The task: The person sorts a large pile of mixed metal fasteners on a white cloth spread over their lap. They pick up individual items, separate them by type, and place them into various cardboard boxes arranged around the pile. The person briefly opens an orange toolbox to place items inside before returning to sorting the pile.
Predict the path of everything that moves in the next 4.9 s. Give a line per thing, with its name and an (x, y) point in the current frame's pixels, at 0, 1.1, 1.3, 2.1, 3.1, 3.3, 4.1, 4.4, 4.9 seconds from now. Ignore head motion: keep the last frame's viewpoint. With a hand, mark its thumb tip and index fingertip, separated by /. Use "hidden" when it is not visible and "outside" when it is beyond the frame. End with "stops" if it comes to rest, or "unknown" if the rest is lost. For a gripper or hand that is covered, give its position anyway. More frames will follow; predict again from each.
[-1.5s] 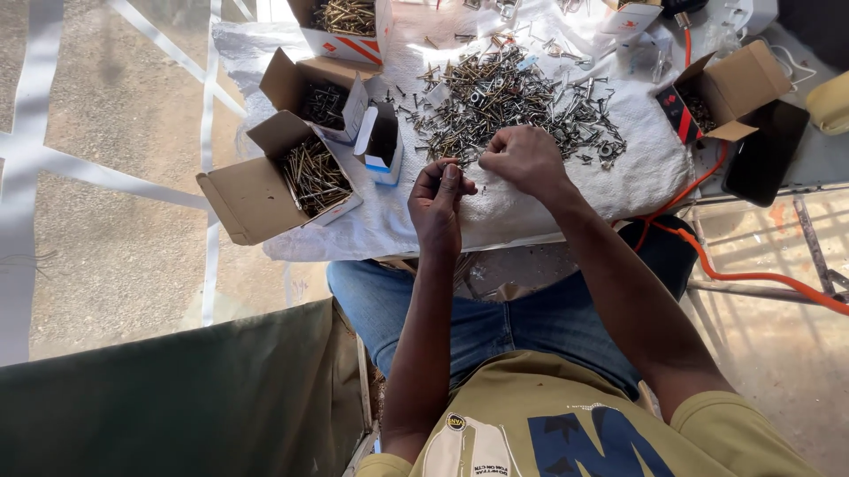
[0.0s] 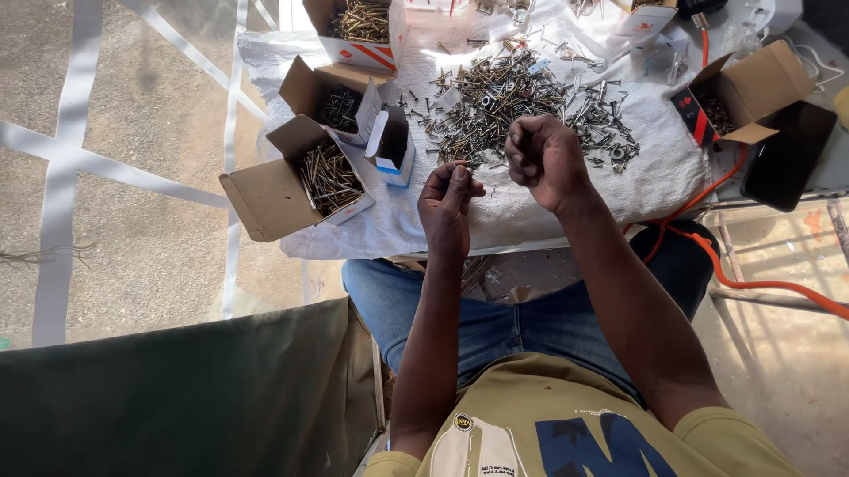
handful of dark screws: (525, 148) (602, 180) (563, 204) (656, 156) (667, 154) (642, 157) (706, 148) hidden hidden
left hand: (462, 169)/(464, 164) (498, 170)/(494, 166) (505, 154)/(500, 153) (565, 142)/(557, 137) (544, 91)/(537, 88) (583, 106)/(573, 102) (605, 104)/(600, 103) (629, 163)/(629, 152) (532, 112)/(539, 108)
right hand: (524, 122)/(515, 136) (615, 148)/(600, 157) (575, 178)/(560, 184) (680, 118)/(658, 142) (690, 117)/(665, 145) (666, 124)/(636, 150) (738, 104)/(702, 144) (735, 111)/(697, 155) (732, 110)/(696, 156)

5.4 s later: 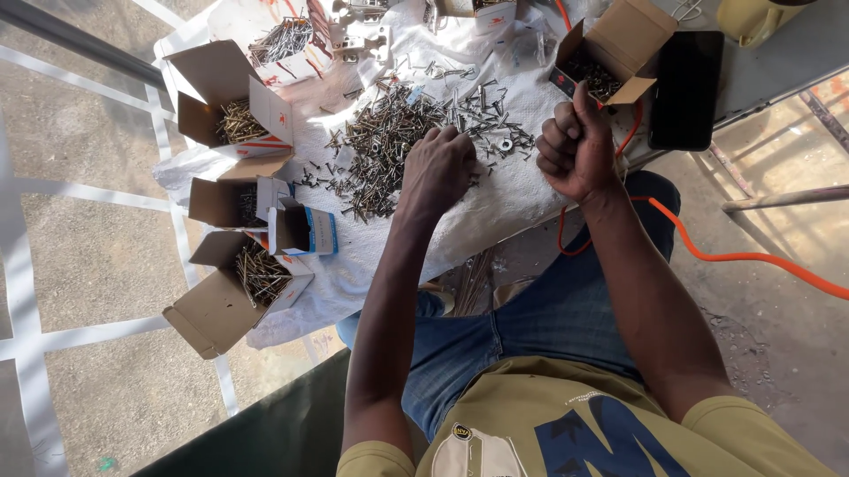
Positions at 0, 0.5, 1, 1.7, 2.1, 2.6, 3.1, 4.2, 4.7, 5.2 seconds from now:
handful of dark screws: hidden hidden hidden (557, 137) (571, 129) (586, 128) (584, 131) (582, 133) (579, 131) (565, 138)
left hand: (472, 160)/(467, 159) (457, 144)/(450, 126) (438, 154)/(443, 155) (527, 127)/(516, 123) (546, 87)/(531, 94) (504, 131)/(502, 128) (482, 126)/(487, 116) (481, 122)/(488, 124) (503, 124)/(495, 119) (570, 124)/(561, 120)
right hand: (584, 85)/(575, 135) (583, 84)/(575, 134) (585, 84)/(574, 135) (562, 90)/(546, 128) (578, 86)/(566, 120) (598, 81)/(581, 125) (596, 85)/(580, 129) (593, 86)/(577, 133) (591, 86)/(574, 129) (576, 81)/(549, 114)

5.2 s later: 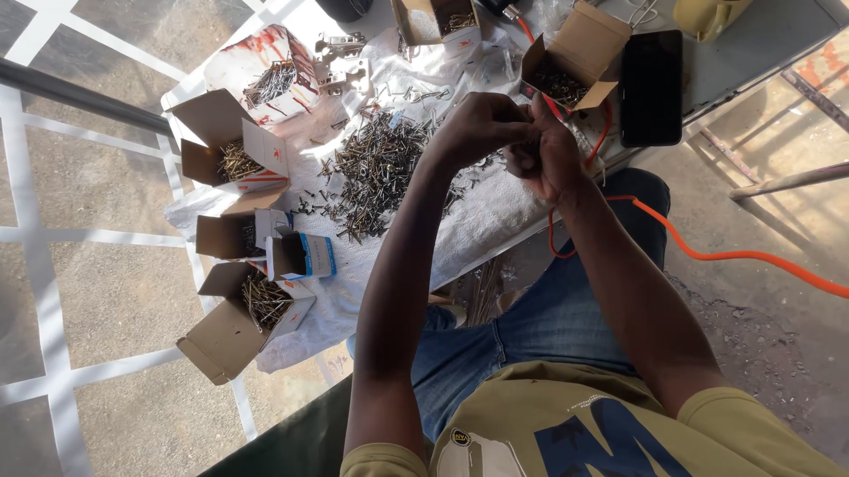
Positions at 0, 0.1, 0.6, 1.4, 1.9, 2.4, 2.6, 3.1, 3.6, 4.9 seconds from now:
left hand: (536, 133)/(529, 129) (517, 108)/(511, 105) (468, 128)/(469, 129) (479, 127)/(468, 124) (511, 102)/(505, 107) (451, 157)/(456, 151) (447, 160)/(450, 153) (437, 157)/(437, 154) (415, 163)/(415, 160) (459, 110)/(455, 108)
right hand: (537, 92)/(516, 125) (540, 96)/(517, 124) (546, 97)/(528, 131) (549, 96)/(529, 129) (545, 98)/(532, 129) (545, 97)/(530, 129) (545, 95)/(530, 128) (544, 95)/(531, 129) (538, 95)/(533, 131) (550, 94)/(541, 135)

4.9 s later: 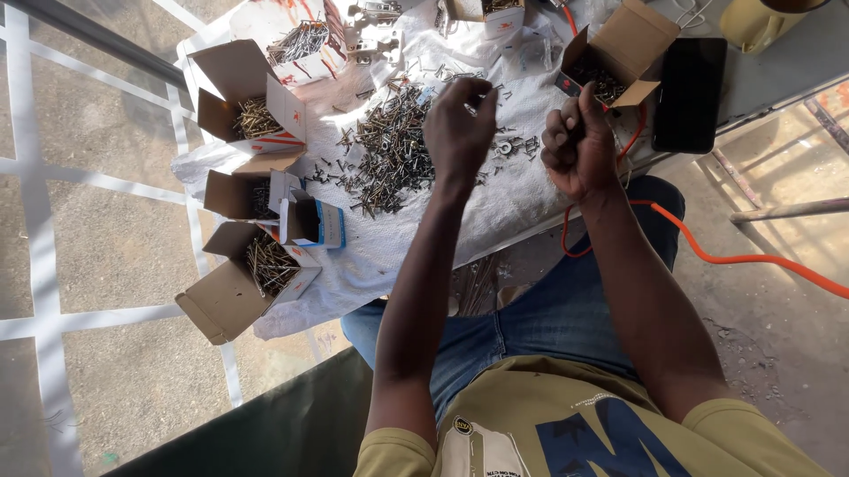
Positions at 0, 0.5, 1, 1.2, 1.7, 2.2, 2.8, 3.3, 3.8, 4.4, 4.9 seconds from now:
left hand: (495, 92)/(491, 90) (446, 122)/(446, 122) (443, 113)/(443, 112) (467, 113)/(456, 118) (451, 116)/(446, 118) (466, 123)/(458, 116) (470, 125)/(459, 122) (459, 98)/(451, 101) (460, 105)/(457, 99) (582, 125)/(560, 122) (492, 117)/(488, 123)
right hand: (592, 87)/(575, 128) (598, 86)/(572, 124) (597, 88)/(572, 125) (593, 86)/(573, 129) (597, 86)/(573, 125) (593, 85)/(574, 129) (589, 85)/(571, 129) (588, 87)/(571, 130) (587, 87)/(571, 130) (569, 89)/(552, 119) (584, 88)/(568, 119)

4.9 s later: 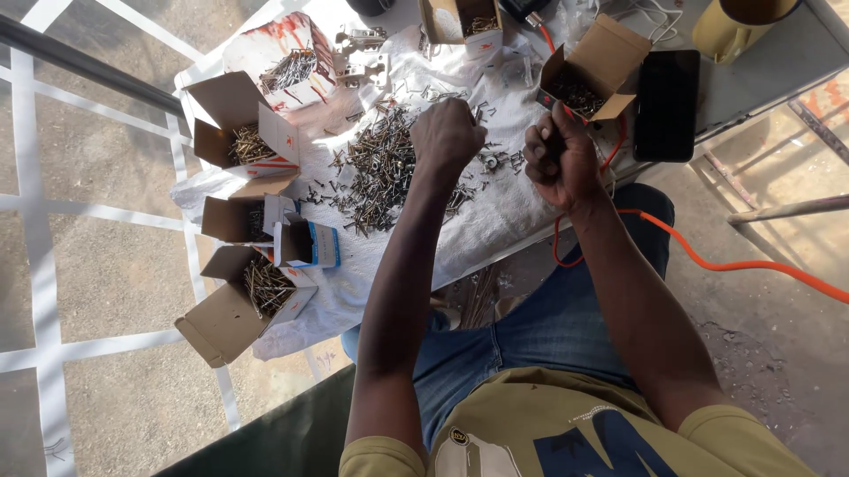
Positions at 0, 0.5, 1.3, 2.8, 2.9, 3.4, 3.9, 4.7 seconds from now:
left hand: (476, 134)/(473, 140) (475, 157)/(465, 154) (454, 143)/(456, 132) (448, 126)/(455, 121) (451, 109)/(458, 111) (462, 112)/(453, 109) (453, 130)/(452, 126) (477, 133)/(475, 124)

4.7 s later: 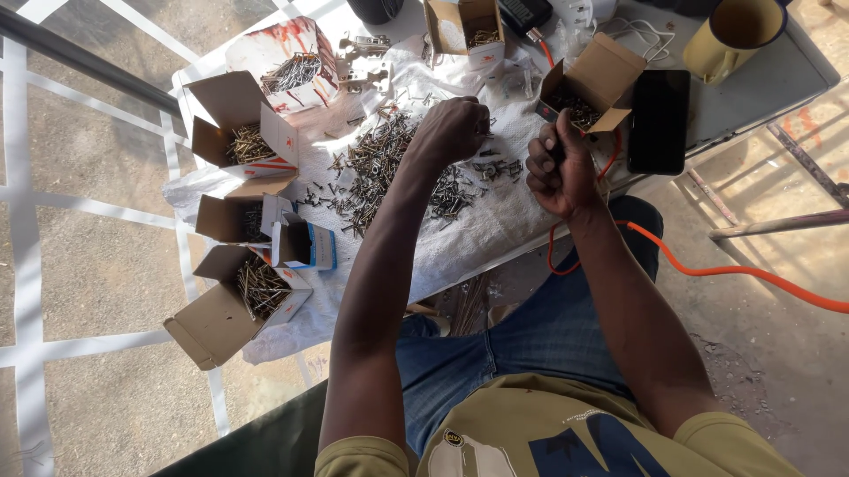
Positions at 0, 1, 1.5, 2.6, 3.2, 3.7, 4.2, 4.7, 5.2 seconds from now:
left hand: (480, 140)/(479, 131) (493, 144)/(483, 138) (509, 118)/(500, 121) (472, 146)/(469, 139) (526, 141)/(518, 134) (472, 94)/(473, 92) (473, 94)/(470, 97) (564, 165)/(548, 166) (404, 94)/(396, 102)

